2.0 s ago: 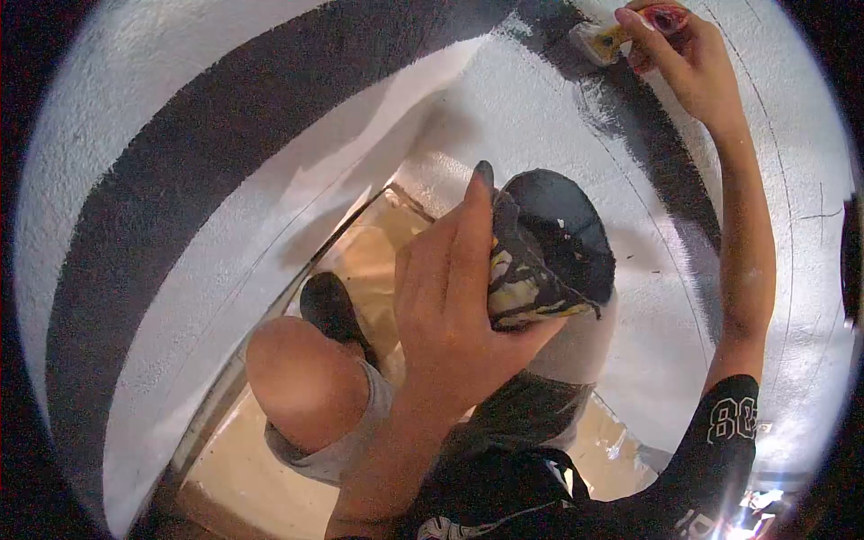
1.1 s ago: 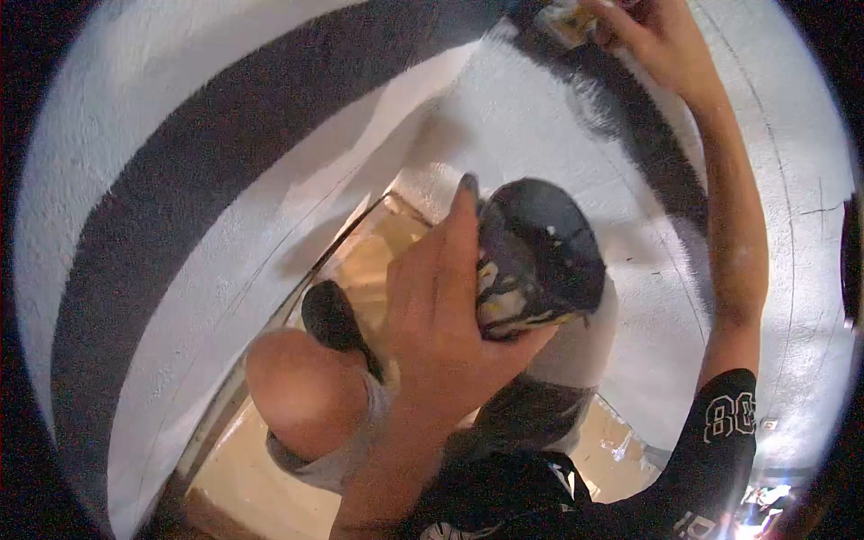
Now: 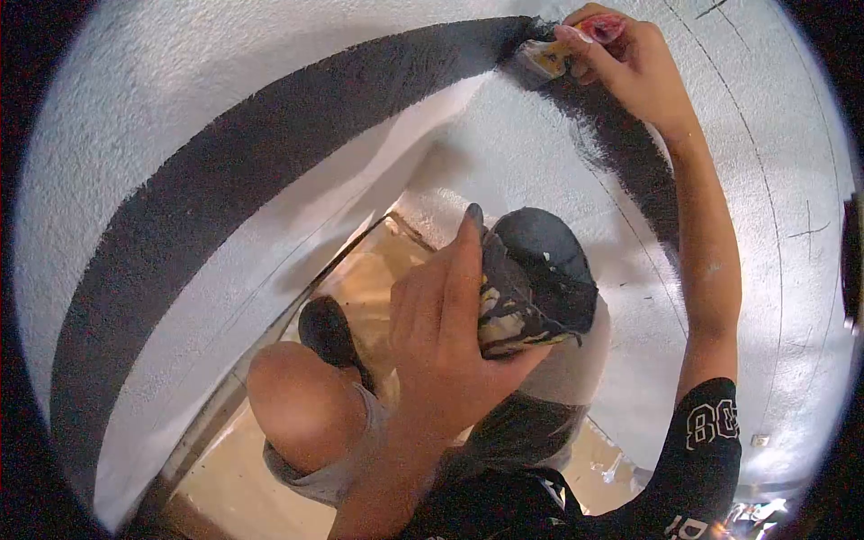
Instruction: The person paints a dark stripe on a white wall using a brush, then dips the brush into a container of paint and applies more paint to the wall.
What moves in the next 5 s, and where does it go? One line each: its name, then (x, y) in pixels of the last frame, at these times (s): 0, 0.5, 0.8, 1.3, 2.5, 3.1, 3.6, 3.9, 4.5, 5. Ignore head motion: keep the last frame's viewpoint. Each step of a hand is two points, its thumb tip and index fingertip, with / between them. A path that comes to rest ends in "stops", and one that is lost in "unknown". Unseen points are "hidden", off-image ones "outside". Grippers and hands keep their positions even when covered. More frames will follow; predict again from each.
paintbrush with yellow and red handle: (553, 51) (548, 49) (548, 53) (562, 46) (536, 48) (531, 47) (522, 50) (544, 36) (563, 48) (559, 58)
left hand: (528, 336)/(462, 211) (523, 346)/(465, 215) (522, 345)/(465, 215) (524, 342)/(466, 212) (526, 344)/(457, 215) (528, 341)/(456, 214) (530, 343)/(454, 218) (528, 344)/(452, 216) (516, 351)/(453, 217) (522, 347)/(456, 214)
right hand: (568, 32)/(571, 43) (562, 31)/(563, 39) (559, 46)/(561, 47) (568, 36)/(569, 39) (540, 43)/(542, 40) (536, 39)/(544, 38) (532, 34)/(538, 35) (552, 20)/(558, 26) (572, 33)/(576, 36) (561, 47)/(567, 46)

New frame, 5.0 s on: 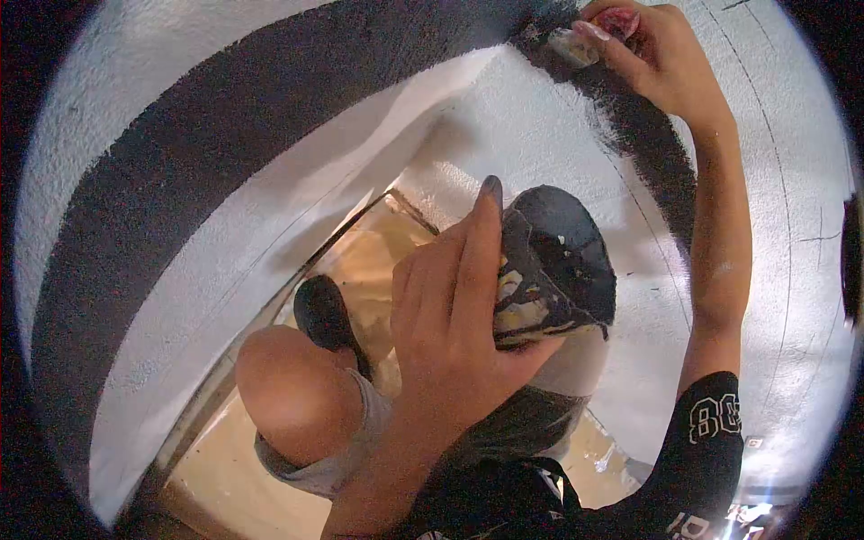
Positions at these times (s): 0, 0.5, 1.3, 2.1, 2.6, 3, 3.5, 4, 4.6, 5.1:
paintbrush with yellow and red handle: (586, 40) (578, 43) (586, 37) (605, 58) (619, 61) (602, 69) (600, 74) (606, 79) (669, 278) (631, 266)
paint-stained container of dark paint: (551, 269) (551, 269) (552, 269) (551, 268) (552, 267) (552, 267) (554, 266) (552, 266) (586, 255) (555, 262)
left hand: (536, 325)/(486, 182) (534, 325)/(484, 182) (532, 327)/(482, 185) (533, 328)/(479, 186) (535, 327)/(480, 185) (533, 326)/(481, 184) (533, 327)/(482, 184) (548, 318)/(484, 188) (603, 295)/(550, 198) (606, 306)/(466, 230)
right hand: (590, 30)/(594, 30) (585, 27)/(590, 30) (595, 29)/(601, 27) (617, 50)/(617, 50) (628, 55)/(625, 54) (609, 60)/(610, 58) (608, 68)/(609, 63) (619, 70)/(622, 69) (689, 312)/(682, 297) (645, 299)/(636, 291)

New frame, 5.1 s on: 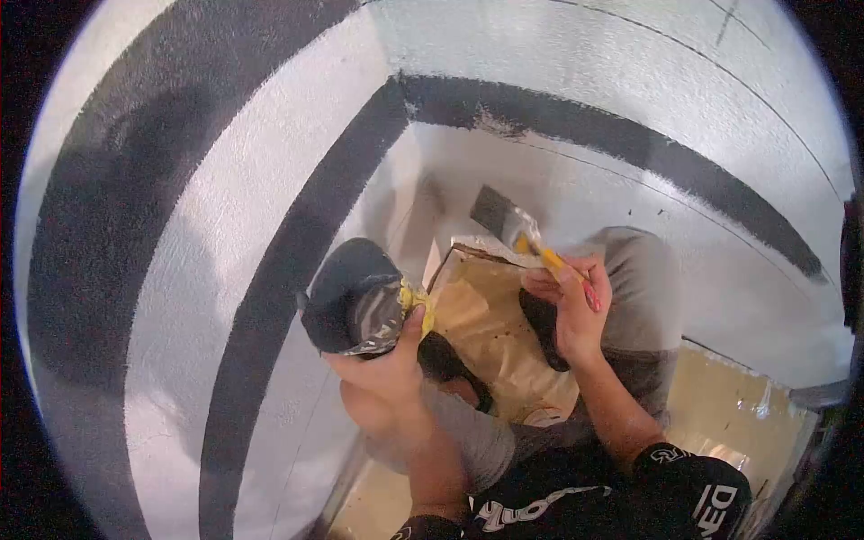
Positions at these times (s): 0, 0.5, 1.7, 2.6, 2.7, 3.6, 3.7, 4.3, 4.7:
paintbrush with yellow and red handle: (529, 243) (432, 135) (425, 146) (430, 144) (441, 141) (433, 129) (441, 124) (576, 199) (720, 254)
paint-stained container of dark paint: (359, 300) (377, 295) (383, 301) (379, 300) (380, 299) (390, 295) (389, 291) (392, 280) (524, 261)
left hand: (421, 308)/(317, 304) (434, 312)/(325, 305) (441, 316)/(343, 295) (437, 313)/(354, 295) (435, 310)/(354, 293) (443, 308)/(342, 295) (444, 303)/(353, 288) (449, 296)/(345, 276) (560, 293)/(478, 225)
right hand: (565, 264)/(559, 259) (443, 162)/(442, 143) (438, 168)/(430, 153) (442, 166)/(432, 151) (449, 166)/(441, 150) (441, 156)/(438, 136) (448, 149)/(448, 130) (611, 228)/(612, 221) (760, 297)/(750, 284)

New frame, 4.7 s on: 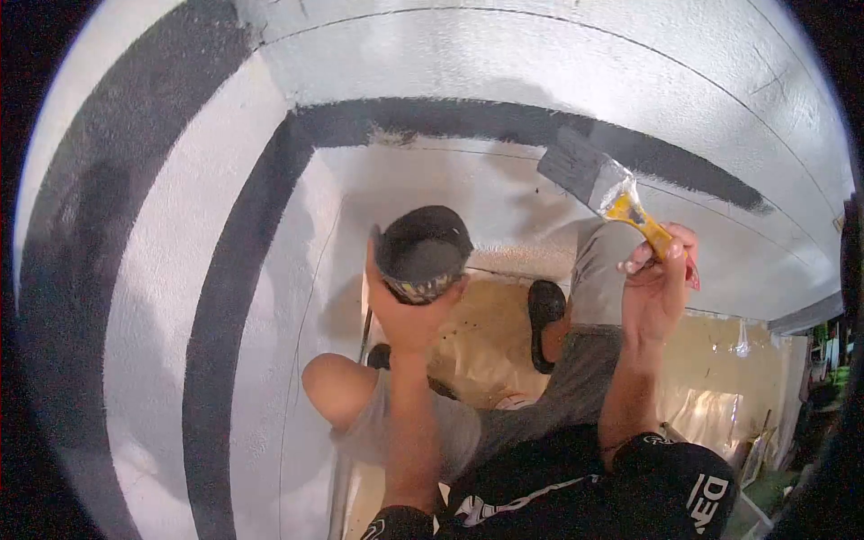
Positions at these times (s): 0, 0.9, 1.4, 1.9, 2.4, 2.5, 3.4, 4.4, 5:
paintbrush with yellow and red handle: (624, 207) (605, 247) (578, 256) (538, 257) (519, 252) (520, 252) (565, 239) (557, 251) (533, 234)
paint-stained container of dark paint: (423, 256) (517, 252) (501, 265) (496, 272) (497, 277) (498, 278) (477, 268) (474, 260) (470, 239)
left hand: (464, 280)/(375, 232) (548, 284)/(482, 217) (534, 297)/(464, 233) (520, 305)/(452, 239) (524, 313)/(454, 249) (525, 312)/(453, 250) (510, 300)/(431, 243) (511, 291)/(430, 236) (505, 258)/(427, 218)
right hand: (679, 238)/(665, 228) (678, 247)/(659, 228) (648, 248)/(633, 233) (587, 231)/(589, 226) (538, 219)/(544, 218) (538, 218)/(545, 218) (609, 198)/(590, 209) (610, 251)/(596, 236) (584, 252)/(577, 233)

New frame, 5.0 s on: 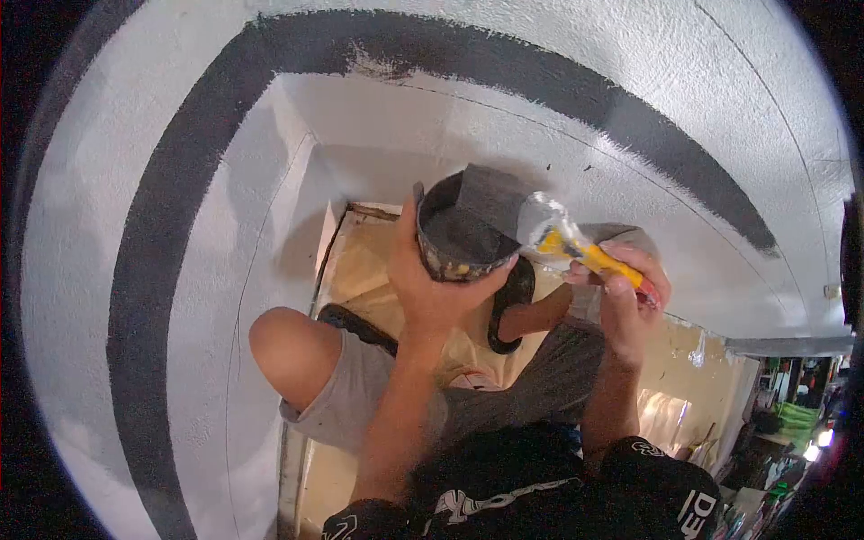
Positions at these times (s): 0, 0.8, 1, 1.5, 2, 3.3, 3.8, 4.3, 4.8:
paintbrush with yellow and red handle: (553, 238) (540, 223) (526, 216) (489, 211) (510, 175) (498, 70) (417, 78) (413, 75) (404, 67)
paint-stained container of dark paint: (467, 227) (462, 181) (447, 183) (410, 177) (454, 202) (390, 210) (347, 236) stops
left hand: (507, 257)/(413, 190) (501, 219)/(402, 159) (485, 220)/(386, 163) (456, 212)/(348, 165) (483, 242)/(390, 176) (434, 233)/(328, 193) (395, 249)/(285, 222) stops
right hand: (618, 280)/(608, 249) (578, 282)/(560, 260) (568, 275)/(544, 252) (535, 266)/(505, 241) (556, 227)/(524, 192) (533, 69)/(506, 48) (438, 89)/(421, 54) (433, 84)/(417, 56) (426, 77)/(417, 50)

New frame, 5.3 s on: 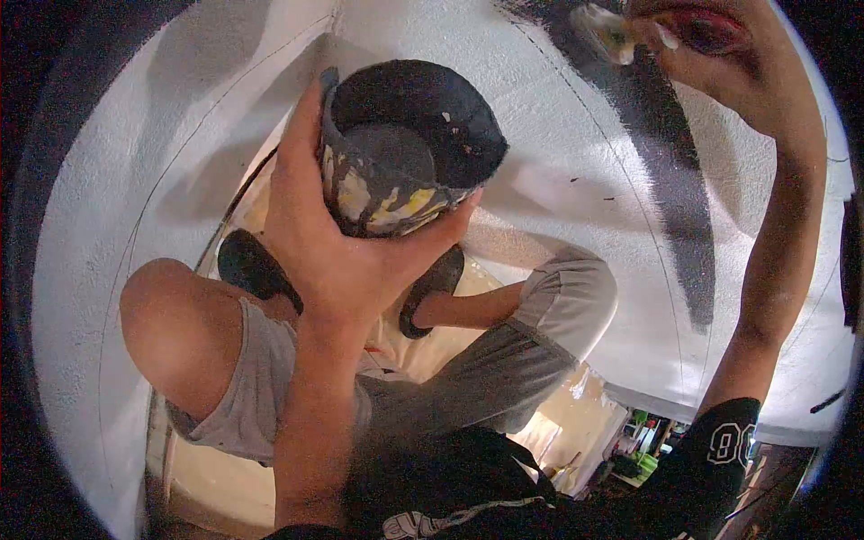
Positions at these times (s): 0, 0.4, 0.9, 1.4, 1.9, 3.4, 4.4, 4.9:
paintbrush with yellow and red handle: (632, 32) (639, 51) (616, 16) (641, 72) outside (621, 43) (621, 43) outside
left hand: (446, 192)/(324, 79) (444, 192)/(320, 80) (439, 189)/(316, 82) (442, 189)/(312, 79) (439, 188)/(312, 81) (446, 196)/(313, 81) (442, 194)/(306, 81) (442, 194)/(304, 82)
right hand: (650, 51)/(652, 28) (663, 80)/(663, 47) (629, 39)/(630, 11) (659, 92)/(659, 64) (613, 26)/(614, 5) (643, 79)/(633, 43) (657, 59)/(636, 4) (593, 12)/outside

